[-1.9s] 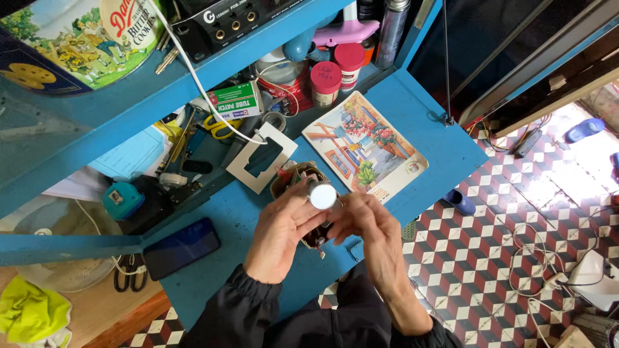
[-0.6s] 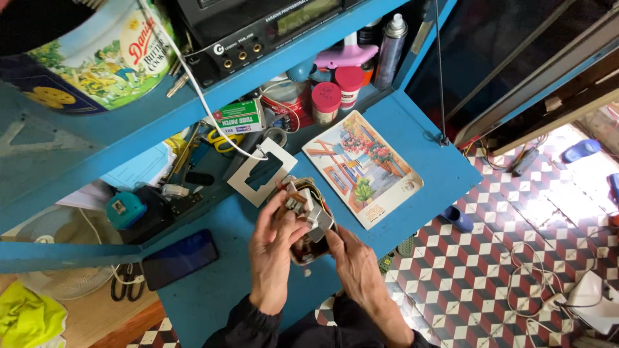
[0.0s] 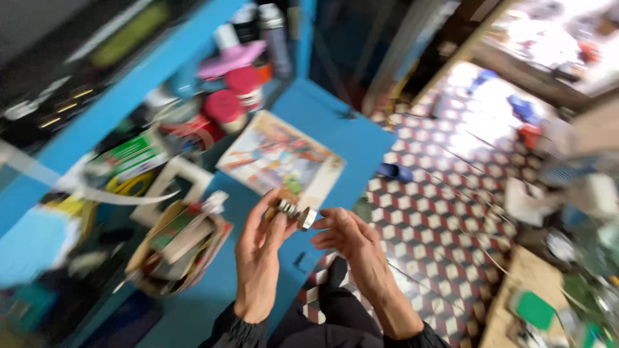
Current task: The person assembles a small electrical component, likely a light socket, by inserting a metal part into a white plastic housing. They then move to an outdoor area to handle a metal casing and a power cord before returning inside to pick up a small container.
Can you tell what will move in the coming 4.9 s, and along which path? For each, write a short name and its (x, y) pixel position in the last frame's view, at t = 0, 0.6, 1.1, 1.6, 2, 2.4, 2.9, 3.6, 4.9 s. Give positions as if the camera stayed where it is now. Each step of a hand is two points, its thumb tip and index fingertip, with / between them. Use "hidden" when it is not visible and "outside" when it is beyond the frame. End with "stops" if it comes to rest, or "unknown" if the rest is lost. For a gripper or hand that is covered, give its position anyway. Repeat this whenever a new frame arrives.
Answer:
rotary switch on small brown circuit board: (285, 206) (435, 193) (532, 201) (581, 123) outside outside outside outside outside
small silver knob: (308, 218) (448, 200) (562, 188) (617, 117) outside outside outside outside outside
left hand: (279, 217)/(278, 189) (446, 201)/(435, 192) (549, 182)/(535, 184) (591, 127)/(591, 122) outside outside outside outside outside
right hand: (339, 212)/(319, 213) (457, 200)/(447, 202) (593, 185)/(574, 175) outside outside outside outside outside outside

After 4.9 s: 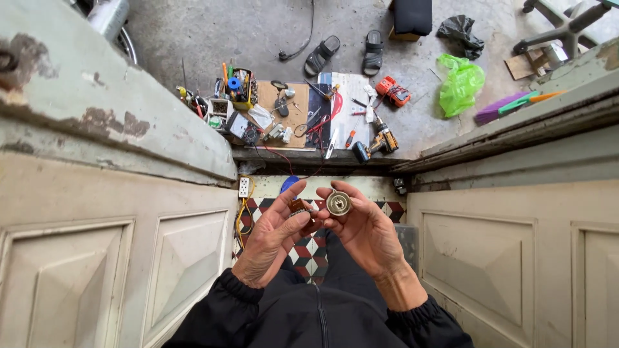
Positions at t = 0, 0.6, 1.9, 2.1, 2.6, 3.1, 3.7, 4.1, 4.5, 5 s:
rotary switch on small brown circuit board: (299, 208) (341, 124) (298, 60) (295, 60) (314, 70) hidden hidden hidden hidden (358, 66)
small silver knob: (338, 203) (377, 108) (406, 81) (409, 75) (428, 44) (404, 15) hidden hidden hidden hidden
left hand: (306, 214)/(306, 182) (332, 110)/(352, 102) (293, 55)/(291, 49) (291, 53)/(282, 55) (301, 56)/(309, 65) (429, 26)/(430, 25) (478, 19)/(476, 27) (444, 29)/(442, 35) (419, 30)/(417, 37) (356, 44)/(355, 50)
right hand: (356, 202)/(334, 183) (393, 103)/(371, 95) (421, 69)/(401, 75) (422, 63)/(402, 69) (439, 28)/(419, 42) outside/(395, 16) (410, 4)/(403, 19) (408, 34)/(402, 46) (415, 77)/(411, 90) (406, 62)/(402, 77)

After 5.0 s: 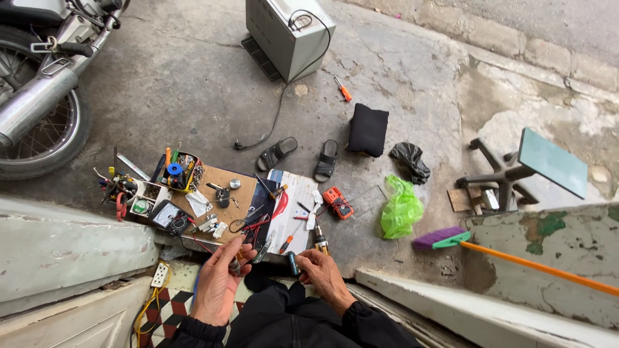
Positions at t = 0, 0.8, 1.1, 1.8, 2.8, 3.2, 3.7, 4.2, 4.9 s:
rotary switch on small brown circuit board: (237, 263) (144, 217) (180, 114) (198, 40) (334, 183) (351, 173) (352, 89) (363, 101) (309, 63)
small silver knob: hidden (299, 145) (270, 35) outside (300, 22) (292, 38) (282, 8) (289, 29) (303, 9)
left hand: (238, 241)/(243, 238) (120, 219)/(136, 210) (162, 110)/(172, 107) (185, 37)/(181, 42) (339, 186)/(324, 195) (359, 174)/(345, 181) (360, 89)/(352, 99) (373, 101)/(360, 111) (308, 66)/(303, 68)
right hand: (298, 256)/(295, 264) (301, 131)/(296, 137) (265, 23)/(265, 37) outside (290, 13)/(294, 32) (283, 31)/(286, 48) outside/(274, 21) (278, 22)/(283, 40) (293, 3)/(298, 17)

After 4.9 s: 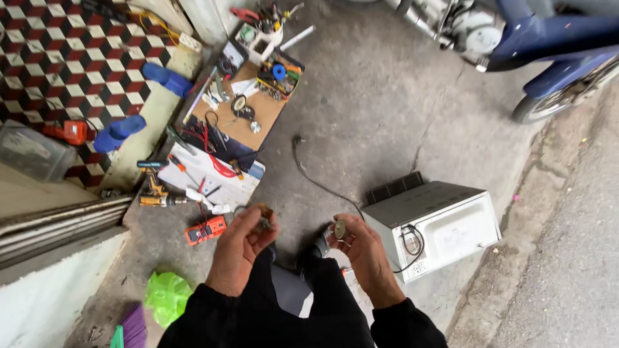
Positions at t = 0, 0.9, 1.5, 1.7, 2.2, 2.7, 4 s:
rotary switch on small brown circuit board: (264, 217) (302, 186) (318, 226) (313, 235) (307, 213) (298, 210) (315, 209)
small silver knob: (339, 229) (335, 196) (352, 239) (332, 246) (307, 227) (302, 223) (315, 222)
large silver knob with ribbed underside: (255, 127) (255, 127) (255, 127) (255, 127) (255, 127) (255, 127) (304, 165)
left hand: (256, 214)/(262, 209) (299, 181)/(306, 179) (314, 226)/(318, 221) (312, 241)/(315, 232) (307, 215)/(311, 208) (293, 197)/(293, 190) (301, 157)/(310, 158)
right hand: (347, 217)/(334, 220) (336, 190)/(332, 192) (355, 235)/(351, 232) (341, 247)/(333, 238) (308, 217)/(304, 215) (301, 213)/(300, 213) (316, 212)/(315, 211)

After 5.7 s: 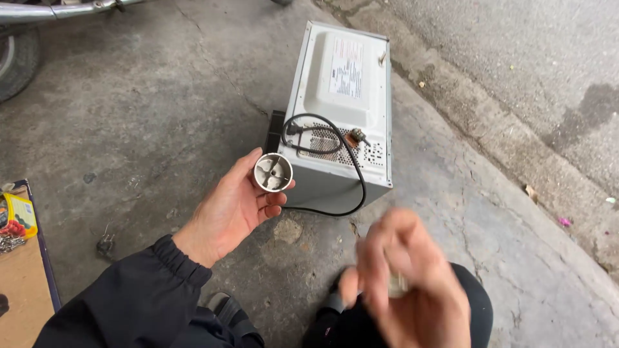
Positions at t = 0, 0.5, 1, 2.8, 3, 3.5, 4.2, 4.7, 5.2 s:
rotary switch on small brown circuit board: (355, 138) (355, 138) (355, 138) hidden (221, 192) (165, 223) (47, 289) (244, 213) (271, 199)
small silver knob: (397, 284) hidden hidden hidden hidden hidden (229, 257) (263, 231) (286, 224)
large silver knob with ribbed underside: (273, 172) (293, 179) (292, 177) (144, 169) (162, 241) hidden hidden hidden hidden
left hand: (259, 152)/(283, 166) (277, 156)/(301, 175) (278, 155)/(307, 173) (149, 177)/(168, 147) (149, 227)/(166, 224) (130, 329)/(138, 334) (63, 294)/(31, 272) (238, 227)/(246, 176) (267, 204)/(271, 184)
right hand: (400, 246)/(395, 234) (465, 292)/(437, 324) (454, 273)/(427, 299) (305, 150)/(307, 142) (223, 201)/(226, 189) (182, 289)/(179, 277) (225, 243)/(219, 250) (259, 213)/(255, 221) (282, 209)/(280, 214)

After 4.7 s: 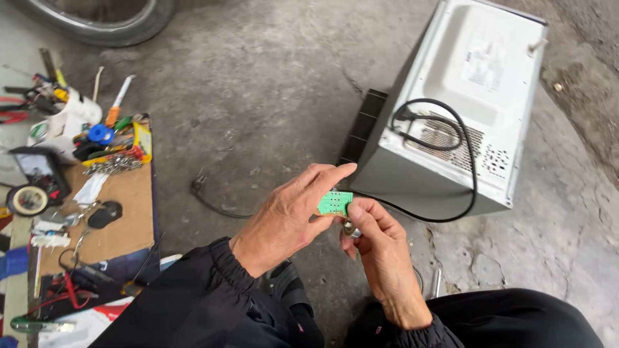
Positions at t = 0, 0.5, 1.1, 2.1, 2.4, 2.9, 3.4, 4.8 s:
rotary switch on small brown circuit board: (335, 203) (369, 191) (355, 189) (360, 187) (363, 187) (327, 169) hidden (100, 336)
small silver knob: (351, 228) (373, 225) (388, 232) (374, 233) (370, 234) (360, 238) (271, 270) (233, 273)
large silver knob with ribbed underside: hidden hidden hidden hidden hidden hidden outside (158, 322)
left hand: (328, 217)/(351, 167) (364, 202)/(367, 179) (347, 202)/(362, 187) (356, 184)/(367, 185) (356, 185)/(369, 185) (327, 172)/(332, 157) (89, 330)/(94, 331) (159, 327)/(157, 320)
right hand: (352, 208)/(345, 215) (373, 208)/(369, 212) (387, 200)/(377, 214) (366, 207)/(356, 222) (367, 204)/(357, 220) (364, 201)/(347, 208) (263, 260)/(259, 264) (233, 266)/(232, 267)

